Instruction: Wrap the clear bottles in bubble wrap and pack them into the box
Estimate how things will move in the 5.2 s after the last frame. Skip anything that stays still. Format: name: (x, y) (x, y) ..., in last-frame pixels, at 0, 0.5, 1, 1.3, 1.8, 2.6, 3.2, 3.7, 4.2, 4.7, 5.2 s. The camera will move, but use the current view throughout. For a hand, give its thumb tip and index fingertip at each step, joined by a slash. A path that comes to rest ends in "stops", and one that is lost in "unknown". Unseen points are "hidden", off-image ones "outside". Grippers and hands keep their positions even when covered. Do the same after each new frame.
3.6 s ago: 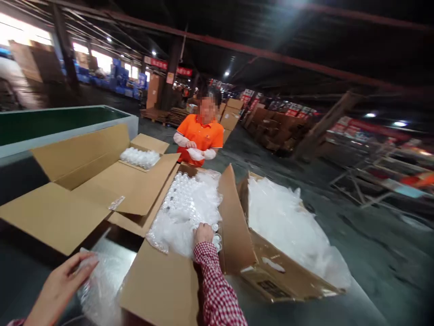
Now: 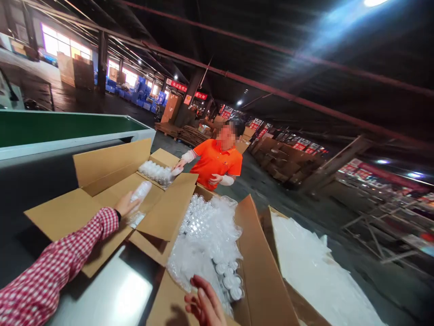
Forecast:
bubble wrap pouch: (140, 192) (138, 201) (135, 210) (133, 216) stops
clear bottle with white cap: (140, 192) (138, 201) (135, 210) (133, 216) stops
bubble wrap pouch: hidden hidden (198, 261) (197, 265) (188, 288) outside outside (181, 310) (177, 296) (174, 308) (166, 307)
clear bottle with white cap: hidden hidden hidden hidden hidden hidden hidden hidden (237, 288) (214, 290) (186, 306)
right hand: (200, 291)/(196, 281) (224, 308)/(220, 305) (211, 268)/(206, 266) (229, 281)/(223, 278) (233, 306)/(220, 291) (207, 288)/(207, 295) (196, 325)/(188, 310) unknown

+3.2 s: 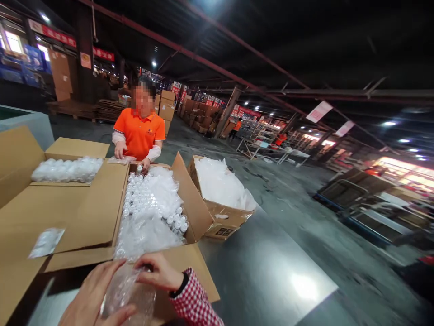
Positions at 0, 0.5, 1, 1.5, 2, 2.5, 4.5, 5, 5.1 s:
bubble wrap pouch: (129, 294) (125, 285) (121, 277) (120, 287) (110, 291) (109, 289) (44, 206) (44, 238) (45, 237)
clear bottle with white cap: hidden hidden (181, 224) (149, 246) (128, 275) (121, 282) (44, 206) (44, 238) (45, 237)

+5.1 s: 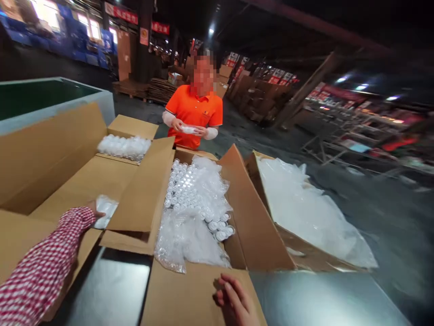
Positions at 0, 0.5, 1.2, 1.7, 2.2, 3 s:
bubble wrap pouch: (102, 208) (105, 207) (94, 212) stops
clear bottle with white cap: (102, 208) (105, 207) (94, 212) stops
bubble wrap pouch: hidden (181, 231) (197, 295) outside outside outside
right hand: (228, 283)/(224, 279) (186, 216)/(180, 211) (216, 241)/(216, 249) outside outside (225, 241)/(225, 234)

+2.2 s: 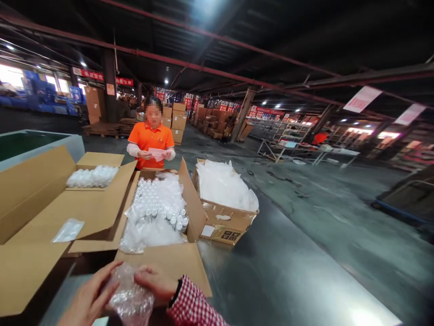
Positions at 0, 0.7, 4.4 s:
bubble wrap pouch: (130, 295) (140, 279) (49, 220)
clear bottle with white cap: hidden (181, 218) (49, 220)
left hand: (118, 281)/(122, 263) (126, 263)/(125, 272) (57, 213)/(60, 214)
right hand: (133, 276)/(133, 287) (177, 223)/(179, 219) (137, 216)/(136, 219)

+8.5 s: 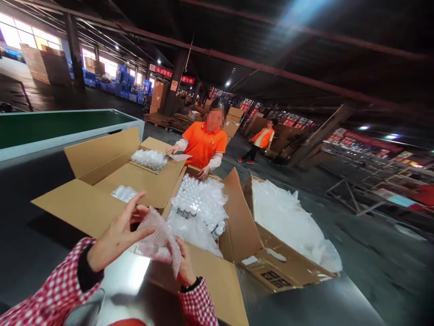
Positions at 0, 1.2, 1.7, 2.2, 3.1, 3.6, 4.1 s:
bubble wrap pouch: (158, 239) hidden hidden (123, 184) (117, 187) stops
clear bottle with white cap: (161, 244) hidden hidden (123, 184) (117, 187) stops
bubble wrap pouch: hidden hidden hidden (179, 200) (179, 219) (184, 219) (184, 232)
right hand: (168, 244)/(165, 243) (182, 202)/(178, 203) (209, 227)/(208, 230) (182, 201)/(179, 199) (190, 214)/(188, 216) (191, 224)/(190, 217) (190, 231)/(186, 223)

